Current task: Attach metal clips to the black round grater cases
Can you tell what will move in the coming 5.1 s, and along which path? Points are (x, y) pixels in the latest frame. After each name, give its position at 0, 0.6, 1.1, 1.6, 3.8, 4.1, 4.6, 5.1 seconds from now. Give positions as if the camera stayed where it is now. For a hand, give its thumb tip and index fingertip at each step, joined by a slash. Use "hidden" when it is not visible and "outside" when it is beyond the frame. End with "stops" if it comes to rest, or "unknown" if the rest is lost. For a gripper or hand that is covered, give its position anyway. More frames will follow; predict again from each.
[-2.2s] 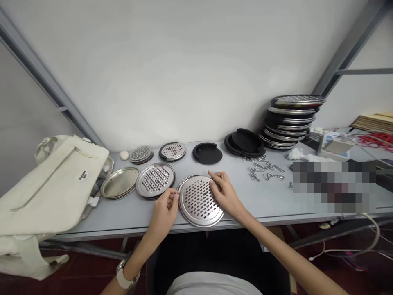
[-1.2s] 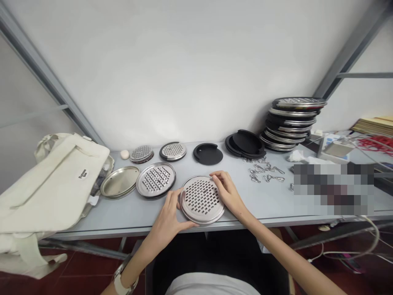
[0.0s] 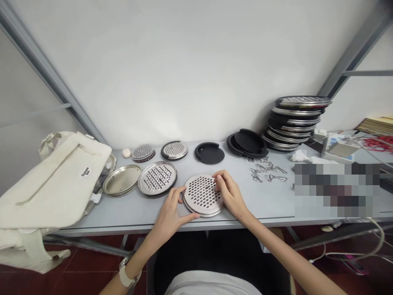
round perforated metal grater: (204, 195) (203, 195) (207, 192) (213, 188) (213, 189) (211, 190) stops
black round grater case: (210, 153) (210, 153) (210, 153) (211, 153) (199, 186) (205, 189) stops
left hand: (197, 214)/(187, 188) (197, 214)/(188, 188) (194, 207)/(188, 186) (207, 156)/(206, 153) (200, 206)/(192, 187) (201, 212)/(194, 190) (200, 213)/(194, 187) (199, 208)/(195, 191)
right hand: (219, 176)/(214, 179) (216, 179)/(214, 175) (221, 176)/(220, 172) (231, 175)/(230, 172) (231, 177)/(223, 174) (223, 175)/(220, 174) (218, 174)/(216, 171) (225, 174)/(219, 170)

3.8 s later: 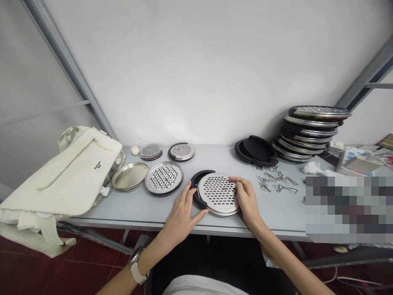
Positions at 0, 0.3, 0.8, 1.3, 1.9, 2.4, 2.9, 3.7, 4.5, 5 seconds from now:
round perforated metal grater: (219, 193) (217, 194) (215, 194) (214, 192) (211, 186) hidden hidden hidden hidden hidden
left hand: (205, 209)/(198, 190) (206, 215)/(200, 192) (205, 216)/(200, 189) (204, 211)/(201, 194) (204, 207)/(201, 194) (186, 190)/(191, 195) (201, 210)/(205, 200) (198, 203)/(199, 196) (202, 208)/(199, 195) (202, 208)/(200, 195)
right hand: (238, 183)/(230, 179) (231, 180)/(228, 179) (225, 179)/(223, 175) (233, 179)/(227, 175) (233, 178)/(230, 173) (217, 185)/(223, 174) (231, 179)/(228, 181) (270, 154)/(267, 156) (278, 171)/(279, 174) (280, 172)/(277, 171)

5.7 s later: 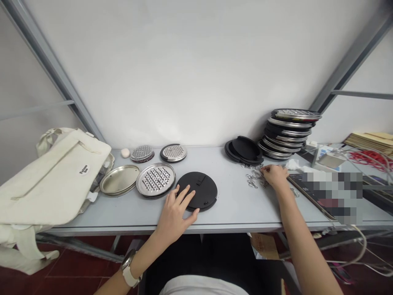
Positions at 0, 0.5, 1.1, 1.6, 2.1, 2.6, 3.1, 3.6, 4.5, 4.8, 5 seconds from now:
black round grater case: (197, 191) (197, 191) (198, 191) (200, 191) (204, 194) stops
small metal clip: hidden (262, 170) (260, 166) (235, 167) (215, 175) (217, 176) (216, 175) (217, 171) stops
left hand: (194, 209)/(196, 191) (194, 210)/(196, 194) (196, 214)/(198, 195) (197, 217)/(199, 196) (198, 221)/(204, 200) stops
right hand: (262, 170)/(261, 172) (261, 169)/(261, 172) (259, 167)/(257, 165) (238, 166)/(235, 167) (216, 172)/(220, 176) (218, 174)/(219, 172) (217, 172)/(218, 173) (219, 170)/(217, 171) (222, 168)/(220, 169) stops

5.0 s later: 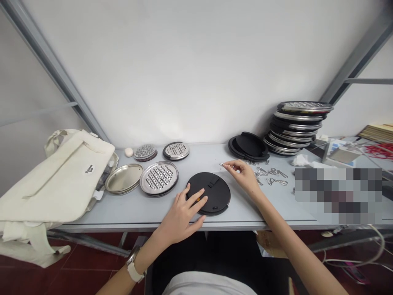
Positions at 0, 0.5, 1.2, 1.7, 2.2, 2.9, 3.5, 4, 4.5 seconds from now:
small metal clip: (222, 166) (227, 165) (228, 165) (228, 166) (218, 174) (223, 180) (225, 178) (225, 186) (227, 186)
left hand: (202, 217)/(208, 198) (202, 217)/(208, 198) (202, 216)/(208, 198) (202, 216)/(209, 198) (202, 216)/(208, 198) (187, 204)/(195, 188) (206, 205)/(212, 191) (217, 211)/(218, 191) (217, 214)/(217, 192)
right hand: (225, 165)/(224, 167) (227, 165)/(229, 166) (229, 166)/(232, 167) (230, 163)/(232, 167) (220, 171)/(220, 175) (222, 180)/(227, 185) (226, 179)/(225, 177) (226, 186)/(228, 192) (226, 188)/(224, 189)

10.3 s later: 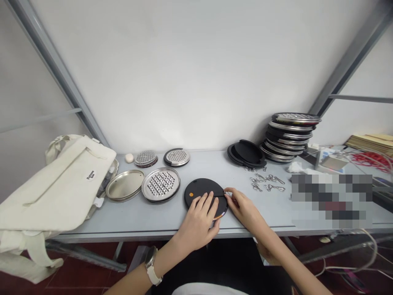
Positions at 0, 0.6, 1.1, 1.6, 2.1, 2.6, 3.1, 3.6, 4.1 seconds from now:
right hand: (226, 196)/(224, 193) (231, 195)/(225, 193) (231, 196)/(229, 196) (232, 190)/(230, 191) (225, 189)/(226, 192) (227, 193)/(226, 196) (226, 193)/(224, 195) (227, 196)/(225, 196) (225, 198)/(221, 197)

